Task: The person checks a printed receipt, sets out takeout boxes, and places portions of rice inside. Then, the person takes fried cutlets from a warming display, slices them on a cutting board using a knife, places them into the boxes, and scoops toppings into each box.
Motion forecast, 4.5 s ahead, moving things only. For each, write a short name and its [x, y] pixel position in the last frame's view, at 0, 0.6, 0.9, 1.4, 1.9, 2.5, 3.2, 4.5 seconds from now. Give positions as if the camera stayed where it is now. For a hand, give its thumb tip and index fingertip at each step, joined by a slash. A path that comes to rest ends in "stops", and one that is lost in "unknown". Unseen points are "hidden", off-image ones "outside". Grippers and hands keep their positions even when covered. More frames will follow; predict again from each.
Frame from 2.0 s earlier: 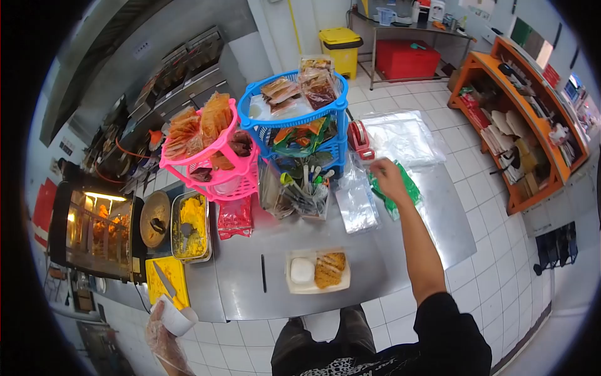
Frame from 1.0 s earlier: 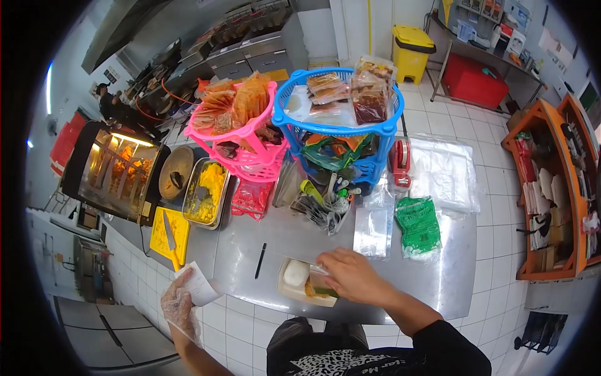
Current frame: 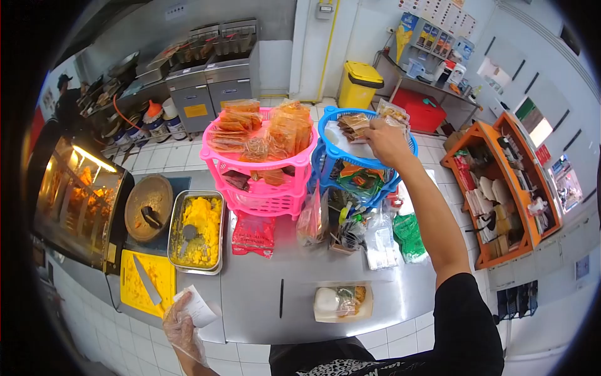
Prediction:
curled white paper receipt: [197, 306] [190, 277] [205, 279] [260, 270] [263, 262] stops
clear sachet of brown sauce: hidden [380, 153] [355, 289] [351, 296] hidden hidden hidden hidden
left hand: [188, 317]/[186, 297] [174, 282]/[178, 265] [191, 282]/[196, 264] [260, 285]/[256, 271] [333, 303]/[313, 291] [330, 303]/[326, 303] [325, 312]/[320, 308] [325, 318]/[324, 298]
right hand: [370, 140]/[370, 137] [403, 151]/[404, 138] [370, 281]/[365, 275] [367, 286]/[371, 278] [371, 301]/[374, 290] [367, 293]/[369, 290] [372, 297]/[371, 292] [356, 323]/[350, 310]

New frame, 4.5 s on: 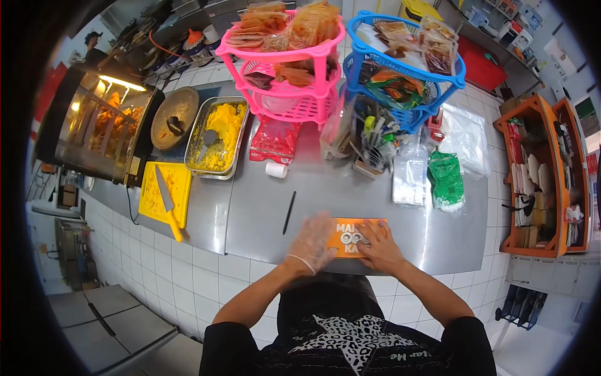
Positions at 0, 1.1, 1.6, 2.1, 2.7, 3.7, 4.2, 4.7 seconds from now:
orange takeout box with rice and cutlet: [355, 238] [345, 204] [452, 282] hidden hidden hidden hidden hidden
long printed receipt: hidden hidden hidden hidden [591, 160] [576, 121] [581, 116] [583, 117]
left hand: [326, 244]/[329, 219] [273, 217]/[274, 191] [492, 272]/[488, 269] [544, 247]/[537, 249] [565, 184]/[563, 196] [563, 127]/[563, 123] stops
right hand: [361, 261]/[358, 242] [338, 235]/[357, 216] [468, 320]/[479, 312] [526, 277]/[529, 273] [563, 203]/[562, 201] [567, 133]/[567, 136] [569, 135]/[569, 132] [566, 130]/[566, 127]

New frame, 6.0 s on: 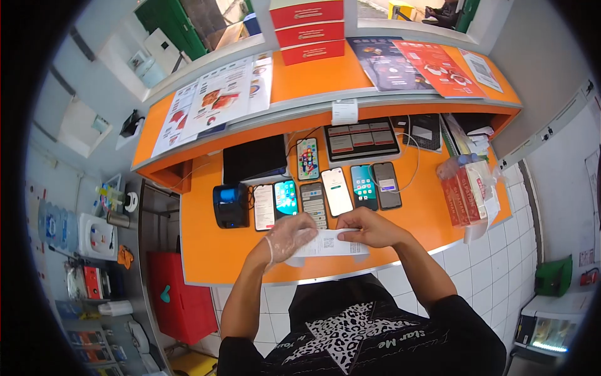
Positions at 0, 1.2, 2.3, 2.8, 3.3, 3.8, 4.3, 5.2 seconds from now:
long printed receipt: [321, 243] [329, 201] [317, 225] [552, 331] hidden hidden hidden hidden
small white receipt stub: [358, 243] [381, 106] [372, 110] [372, 110] hidden hidden hidden hidden
left hand: [317, 232]/[311, 236] [313, 205]/[316, 218] [321, 214]/[320, 228] [521, 311]/[520, 306] unknown
right hand: [339, 240]/[341, 238] [393, 93]/[393, 90] [365, 178]/[381, 159] [530, 338]/[535, 332] [542, 346]/[543, 343] unknown

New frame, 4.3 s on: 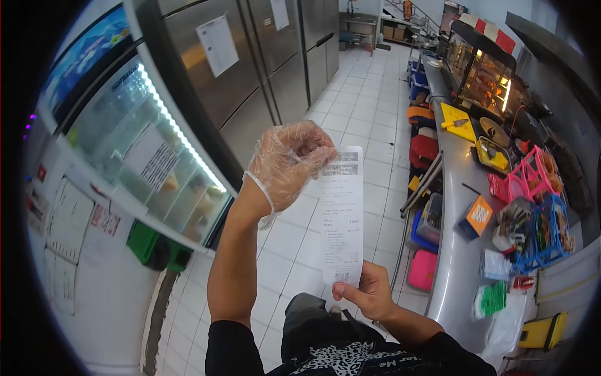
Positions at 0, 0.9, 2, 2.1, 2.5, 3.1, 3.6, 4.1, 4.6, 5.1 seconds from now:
long printed receipt: [343, 216] [403, 42] [464, 31] stops
left hand: [334, 152]/[327, 157] [405, 27]/[404, 29] [461, 26]/[462, 24] [459, 27]/[460, 26] [448, 34]/[449, 34] [441, 22]/[442, 18] [458, 16]/[460, 16] stops
right hand: [336, 288]/[330, 274] [395, 55]/[394, 53] [465, 31]/[468, 28] [464, 29]/[467, 28] [460, 27]/[464, 26] [463, 26]/[465, 25] [450, 25]/[452, 22] [450, 18]/[451, 16] [456, 20]/[457, 21] [457, 21]/[459, 22]

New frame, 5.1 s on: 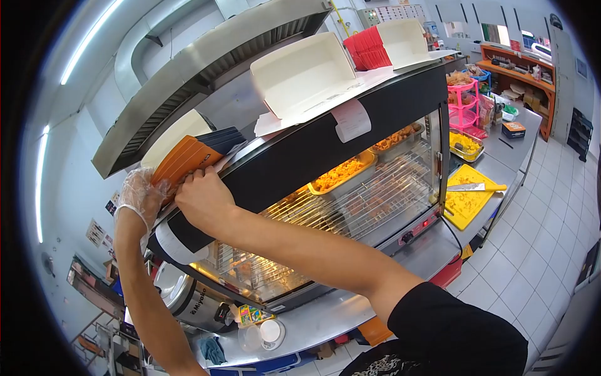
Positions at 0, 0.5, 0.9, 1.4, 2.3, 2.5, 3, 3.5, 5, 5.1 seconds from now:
stack of orange and blue takeout boxes: [188, 150] [188, 142] [184, 137] [183, 157] [183, 157] [183, 157] [183, 157] [183, 157] hidden hidden
empty orange and blue takeout box: hidden hidden hidden [176, 288] [372, 292] [378, 287] [401, 285] [261, 354] [470, 300] [479, 292]
left hand: [166, 180]/[161, 178] [162, 174]/[159, 170] [150, 166]/[148, 165] [135, 339]/[128, 333] [380, 304]/[378, 304] [393, 294]/[392, 295] [402, 335]/[408, 324] [217, 370]/[222, 368] [467, 331]/[468, 331] [466, 319]/[471, 316]
right hand: [189, 199]/[195, 194] [179, 194]/[180, 182] [172, 191]/[177, 176] [235, 268]/[209, 241] [384, 300]/[397, 271] [401, 289]/[403, 273] [421, 284]/[417, 278] [326, 234]/[314, 210] [488, 307]/[479, 301] [497, 298]/[488, 292]

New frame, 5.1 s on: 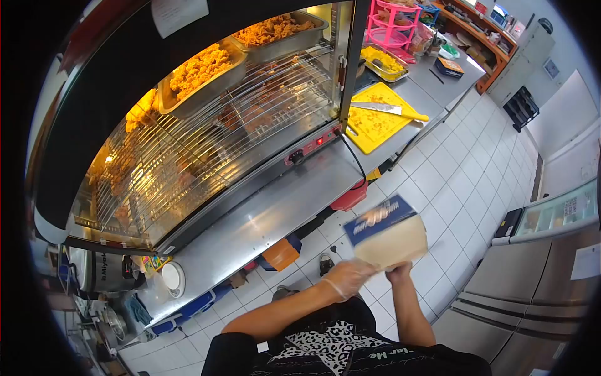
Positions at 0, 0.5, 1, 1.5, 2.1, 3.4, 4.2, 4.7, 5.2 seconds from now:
empty orange and blue takeout box: [386, 233] [301, 195] [220, 226] stops
empty orange and blue takeout box: hidden [413, 220] [405, 188] [468, 237] [215, 271] [190, 264] stops
empty orange and blue takeout box: hidden hidden hidden [458, 182] [289, 226] [475, 135] [297, 177] stops
left hand: [369, 273]/[374, 269] [296, 191]/[299, 183] [425, 226]/[421, 218] [429, 280]/[438, 265] [189, 279]/[197, 266] [206, 250]/[201, 252] [221, 254]/[216, 253] [227, 249]/[225, 245] [229, 238]/[231, 241]
right hand: [408, 244]/[397, 235] [428, 230]/[430, 228] [438, 230]/[429, 209] [470, 220]/[460, 208] [317, 207]/[310, 198] [440, 171]/[447, 166] [268, 203]/[273, 196] [224, 241]/[228, 235] [236, 231]/[235, 227]

